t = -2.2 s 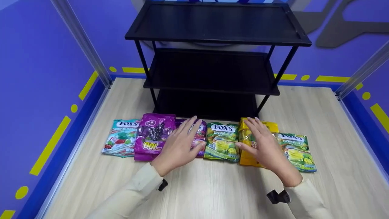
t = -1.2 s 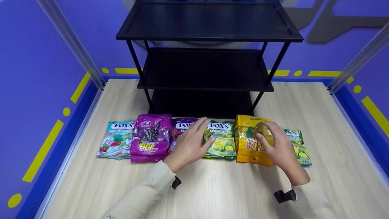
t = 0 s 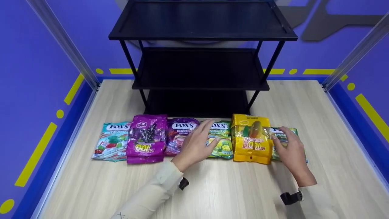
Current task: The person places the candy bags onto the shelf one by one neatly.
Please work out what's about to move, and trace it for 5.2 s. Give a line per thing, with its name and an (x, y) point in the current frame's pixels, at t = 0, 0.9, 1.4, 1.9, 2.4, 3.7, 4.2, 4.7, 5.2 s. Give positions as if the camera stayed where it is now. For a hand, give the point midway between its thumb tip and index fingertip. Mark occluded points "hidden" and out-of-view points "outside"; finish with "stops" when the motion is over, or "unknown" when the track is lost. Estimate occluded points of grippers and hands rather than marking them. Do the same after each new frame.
green Fox's Spring Tea candy bag: (286, 145) (286, 145) (286, 145) (286, 145) (286, 145) (290, 144) (296, 142) (295, 138) (286, 138)
right hand: (277, 134) (286, 140) (288, 141) (288, 140) (294, 140) (306, 138) (312, 136) (313, 133) (304, 133)

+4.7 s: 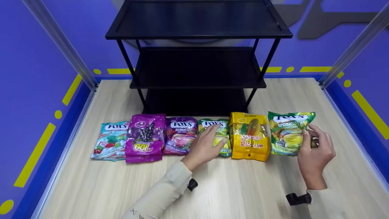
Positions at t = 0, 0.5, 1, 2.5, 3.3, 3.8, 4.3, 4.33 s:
green Fox's Spring Tea candy bag: (290, 134) (281, 133) (269, 135) (239, 136) (234, 135) (234, 136) (231, 133) (231, 133)
left hand: (225, 134) (229, 135) (235, 137) (231, 131) (226, 132) (224, 132) (222, 129) (221, 129)
right hand: (309, 130) (301, 130) (289, 132) (259, 132) (250, 128) (248, 130) (241, 130) (241, 130)

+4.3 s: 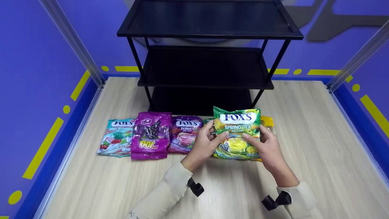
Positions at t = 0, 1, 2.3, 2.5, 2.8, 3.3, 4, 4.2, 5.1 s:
green Fox's Spring Tea candy bag: (237, 134) (230, 116) (213, 98) (213, 96) (213, 91) (211, 83) (205, 68) (204, 65) (196, 54)
left hand: (228, 129) (219, 126) (203, 109) (202, 107) (201, 104) (196, 102) (186, 92) (185, 89) (179, 77)
right hand: (247, 131) (242, 115) (228, 113) (227, 111) (227, 108) (226, 100) (221, 86) (219, 83) (212, 69)

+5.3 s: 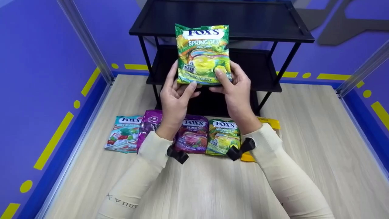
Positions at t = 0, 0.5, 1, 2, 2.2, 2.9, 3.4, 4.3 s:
green Fox's Spring Tea candy bag: (204, 54) (199, 49) (197, 43) (195, 35) (195, 37) (194, 34) (194, 31) (193, 28)
left hand: (188, 75) (185, 70) (182, 63) (180, 52) (178, 51) (175, 47) (175, 45) (178, 44)
right hand: (221, 67) (220, 61) (223, 62) (216, 64) (215, 65) (210, 61) (210, 56) (209, 50)

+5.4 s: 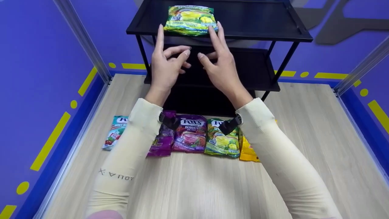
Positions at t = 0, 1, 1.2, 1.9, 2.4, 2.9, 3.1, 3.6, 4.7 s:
left hand: (178, 41) (182, 67) (183, 72) (184, 85) (183, 93) (181, 102) (181, 106) (181, 113) (169, 118)
right hand: (206, 43) (229, 63) (230, 69) (230, 86) (231, 95) (231, 104) (231, 107) (229, 112) (225, 123)

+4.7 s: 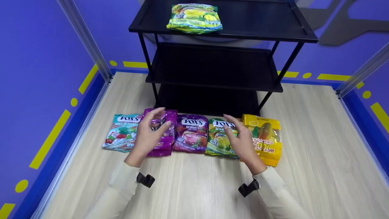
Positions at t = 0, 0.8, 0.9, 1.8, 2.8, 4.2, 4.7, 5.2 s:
left hand: (170, 117) (148, 120) (146, 120) (136, 125) (131, 129) (133, 130) (131, 130) (130, 129)
right hand: (226, 123) (225, 128) (225, 128) (224, 131) (226, 133) (226, 137) stops

